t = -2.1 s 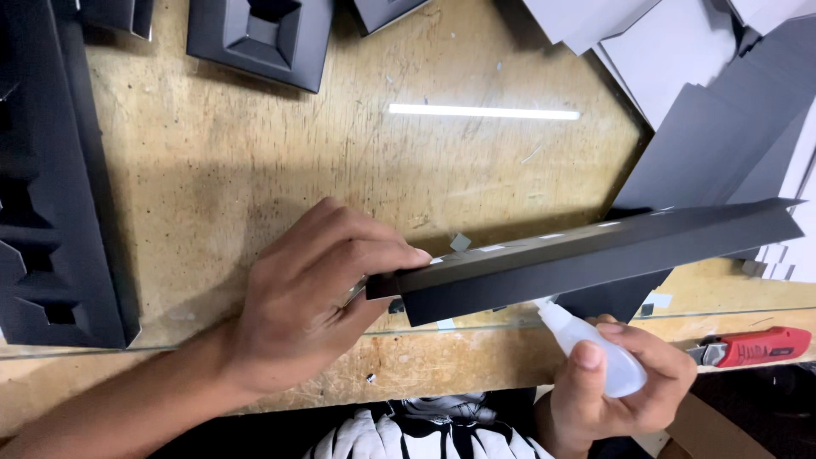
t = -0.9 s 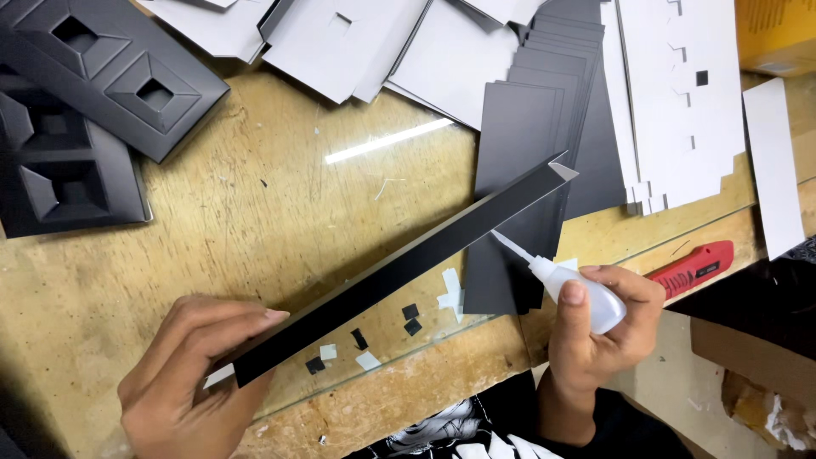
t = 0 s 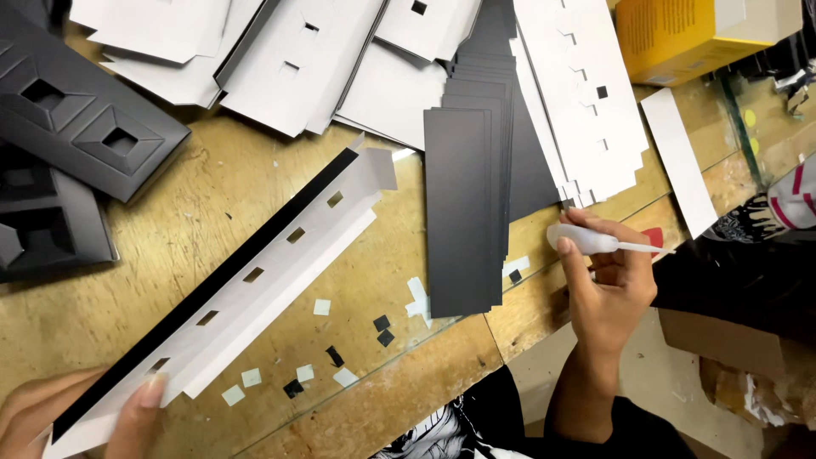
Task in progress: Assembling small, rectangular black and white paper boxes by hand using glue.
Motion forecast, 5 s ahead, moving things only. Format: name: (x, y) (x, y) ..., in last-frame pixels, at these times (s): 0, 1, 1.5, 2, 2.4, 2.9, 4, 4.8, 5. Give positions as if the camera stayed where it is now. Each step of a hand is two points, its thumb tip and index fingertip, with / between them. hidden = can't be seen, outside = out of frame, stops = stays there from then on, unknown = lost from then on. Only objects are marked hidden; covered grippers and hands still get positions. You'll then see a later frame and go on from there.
black and white die-cut paper box: (236, 291) (249, 282) (256, 292) (269, 300) (259, 303) (247, 304) (257, 302) (252, 293) (254, 291)
black and white rectangular card strip: (459, 212) (537, 439) (466, 400) (390, 360) (326, 325) (317, 323) (314, 327) (308, 322) (306, 325)
left hand: (160, 380)/(143, 416) (159, 367)/(136, 365) (153, 388)/(136, 370) (169, 400)/(144, 387) (163, 398)/(141, 389) (153, 399)/(137, 387) (143, 397)/(141, 380) (152, 393)/(144, 378) (150, 391)/(142, 378)
right hand: (561, 241)/(591, 222) (676, 424)/(635, 425) unknown

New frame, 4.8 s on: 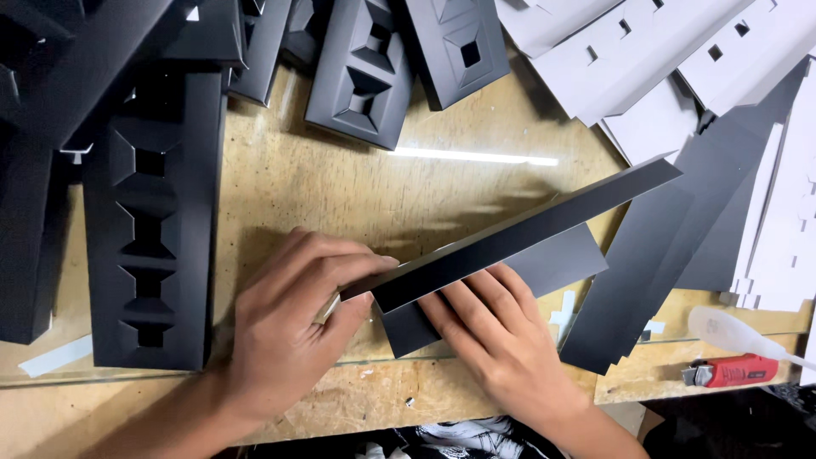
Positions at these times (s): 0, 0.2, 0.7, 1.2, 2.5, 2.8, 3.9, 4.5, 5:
black and white die-cut paper box: (516, 238) (521, 237) (519, 236) (505, 235) (526, 242) (521, 245) (504, 442) outside outside
black and white rectangular card strip: (497, 283) (495, 285) (487, 281) (488, 283) (482, 276) (489, 287) (385, 441) outside outside
left hand: (371, 277)/(386, 262) (373, 274)/(386, 261) (366, 273)/(389, 262) (338, 272)/(382, 260) (376, 291)/(388, 281) (378, 298)/(389, 294) outside/(516, 386) outside/(539, 419) outside/(515, 429)
right hand: (450, 315)/(423, 289) (440, 315)/(422, 293) (397, 375)/(399, 290) (480, 324)/(494, 251) (525, 245)/(579, 213) (444, 298)/(481, 263) outside outside outside

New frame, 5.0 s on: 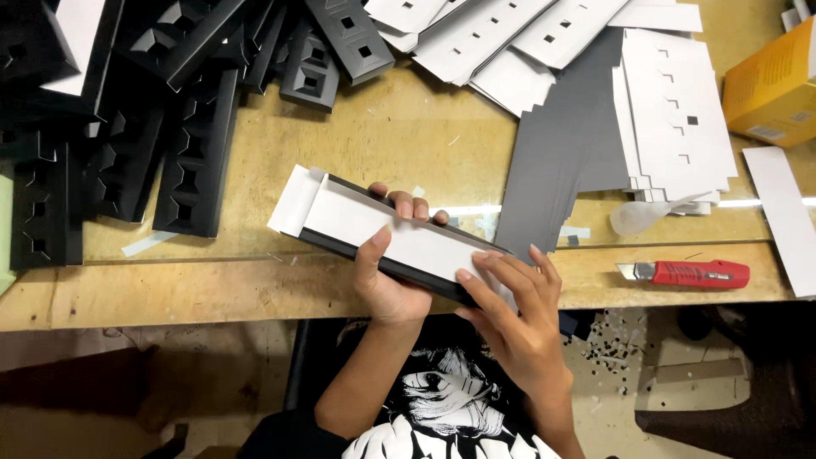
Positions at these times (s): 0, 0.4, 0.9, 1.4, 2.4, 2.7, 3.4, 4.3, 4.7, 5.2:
black and white die-cut paper box: (395, 245) (398, 253) (387, 247) (392, 251) (385, 253) (386, 254) (391, 257) (394, 260) (389, 260) (379, 257)
translucent glue bottle: (639, 215) (639, 215) (639, 215) (643, 222) (528, 278) (527, 283) (522, 283) (505, 269) (526, 274) (574, 288)
black and white rectangular card strip: (403, 240) (403, 249) (392, 243) (397, 248) (394, 250) (395, 252) (397, 254) (401, 258) (396, 257) (384, 253)
left hand: (386, 236)/(381, 196) (382, 229)/(371, 206) (376, 216)/(358, 198) (381, 220)/(366, 201) (388, 238)/(357, 202) (389, 232)/(358, 204) (351, 230)/(374, 203) (355, 230)/(380, 209) (345, 231)/(372, 208) (330, 231)/(356, 209)
right hand: (462, 306)/(463, 274) (535, 323)/(550, 290) (635, 219)/(711, 204) (625, 216)/(640, 206) (523, 291)/(516, 262) (522, 295)/(517, 265) (495, 277)/(523, 262) (477, 247)/(493, 249) (501, 253)/(516, 255) (554, 262)/(569, 268)

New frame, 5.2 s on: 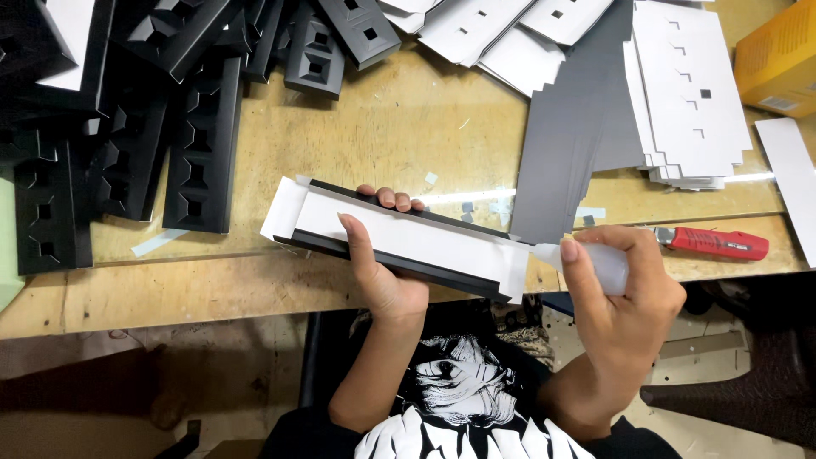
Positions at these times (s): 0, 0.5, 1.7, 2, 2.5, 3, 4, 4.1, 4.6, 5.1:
black and white die-cut paper box: (395, 242) (401, 242) (428, 254) (425, 253) (414, 250) (414, 251) (415, 250) (415, 249) (407, 251) (400, 251)
translucent glue bottle: (592, 265) (589, 263) (454, 222) (487, 236) (689, 228) (634, 188) stops
black and white rectangular card strip: (400, 238) (407, 238) (399, 231) (428, 248) (419, 248) (418, 248) (421, 248) (420, 247) (414, 250) (404, 250)
left hand: (345, 217)/(368, 194) (352, 216)/(375, 193) (416, 235)/(455, 209) (403, 234)/(420, 210) (363, 217)/(389, 199) (360, 218)/(388, 201) (385, 208)/(402, 197) (384, 207)/(401, 197) (377, 214)/(388, 200) (357, 206)/(375, 191)
right hand: (573, 239)/(588, 246) (569, 239)/(586, 243) (429, 205)/(449, 197) (463, 222)/(483, 211) (698, 238)/(720, 226) (618, 182)/(642, 179) (518, 297)/(487, 252) (519, 295)/(493, 253) (511, 261)/(476, 251) (498, 270)/(495, 276)

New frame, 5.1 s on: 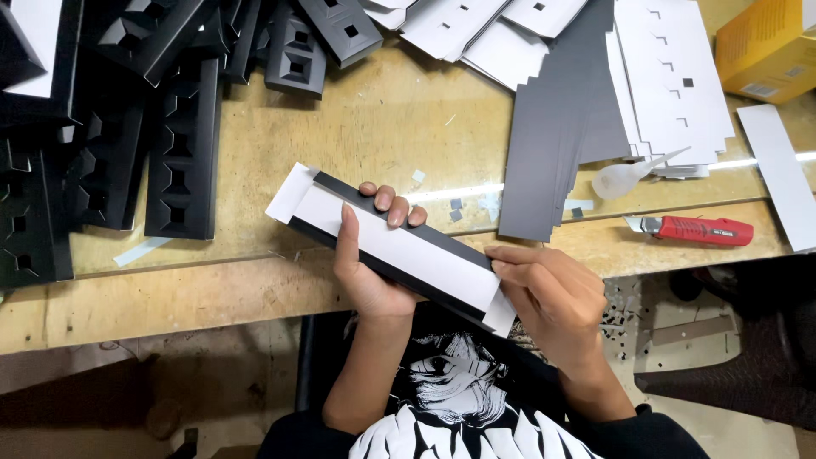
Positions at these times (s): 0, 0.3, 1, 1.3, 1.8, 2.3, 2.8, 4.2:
black and white die-cut paper box: (393, 250) (420, 264) (481, 295) (483, 303) (440, 260) (451, 281) (510, 287) (516, 274)
black and white rectangular card strip: (396, 249) (424, 264) (486, 295) (488, 303) (446, 267) (456, 288) (510, 302) hidden
left hand: (348, 205)/(365, 190) (400, 210)/(419, 197) (524, 309)/(496, 302) (514, 318)/(545, 284) (420, 236)/(461, 194) (448, 244)/(462, 213) (529, 273)/(512, 256) (533, 317)/(517, 227)
right hand: (492, 265)/(489, 272) (509, 319)/(504, 289) (515, 264)/(504, 237) (535, 248)/(510, 243) (527, 254)/(511, 243) (484, 298)/(483, 250) (540, 262)/(571, 227) (685, 243)/(723, 246)

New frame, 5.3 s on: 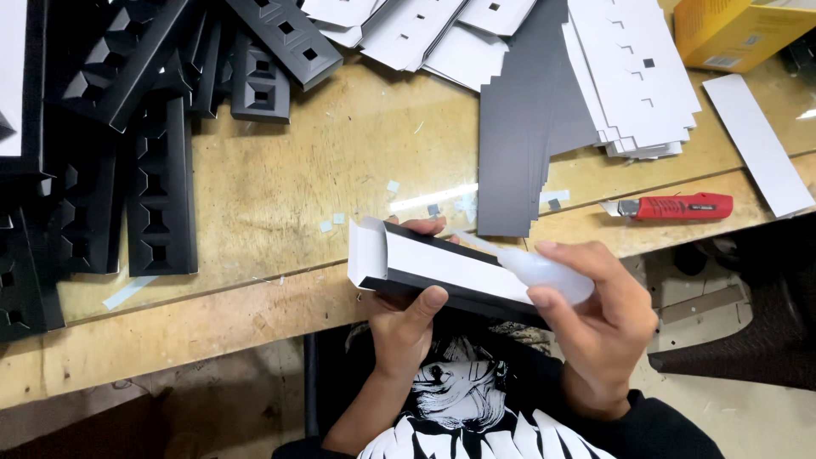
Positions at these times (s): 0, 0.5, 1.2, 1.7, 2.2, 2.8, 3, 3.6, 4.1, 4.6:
black and white die-cut paper box: (449, 270) (445, 282) (445, 283) (444, 285) (445, 282) (412, 308) (421, 307) (443, 338) (445, 338) (445, 277)
translucent glue bottle: (546, 274) (527, 299) (519, 303) (520, 304) (537, 310) (601, 177) (579, 175) (587, 178) stops
black and white rectangular card strip: (456, 269) (449, 277) (447, 277) (446, 280) (448, 279) (414, 312) (421, 315) (446, 349) (450, 350) (445, 288)
left hand: (438, 286)/(402, 224) (463, 308)/(419, 235) (464, 310)/(427, 235) (462, 312)/(430, 236) (448, 309)/(414, 231) (362, 236)/(438, 211) (379, 240)/(454, 219) (436, 299)/(489, 289) (447, 302)/(498, 287) (392, 232)/(425, 219)
right hand: (534, 287)/(548, 247) (499, 302)/(523, 275) (492, 304)/(517, 281) (493, 301)/(517, 278) (511, 307)/(537, 282) (585, 175)/(627, 152) (566, 176)/(616, 147) (502, 290)/(494, 268) (511, 276)/(517, 259) (480, 268)/(490, 218)

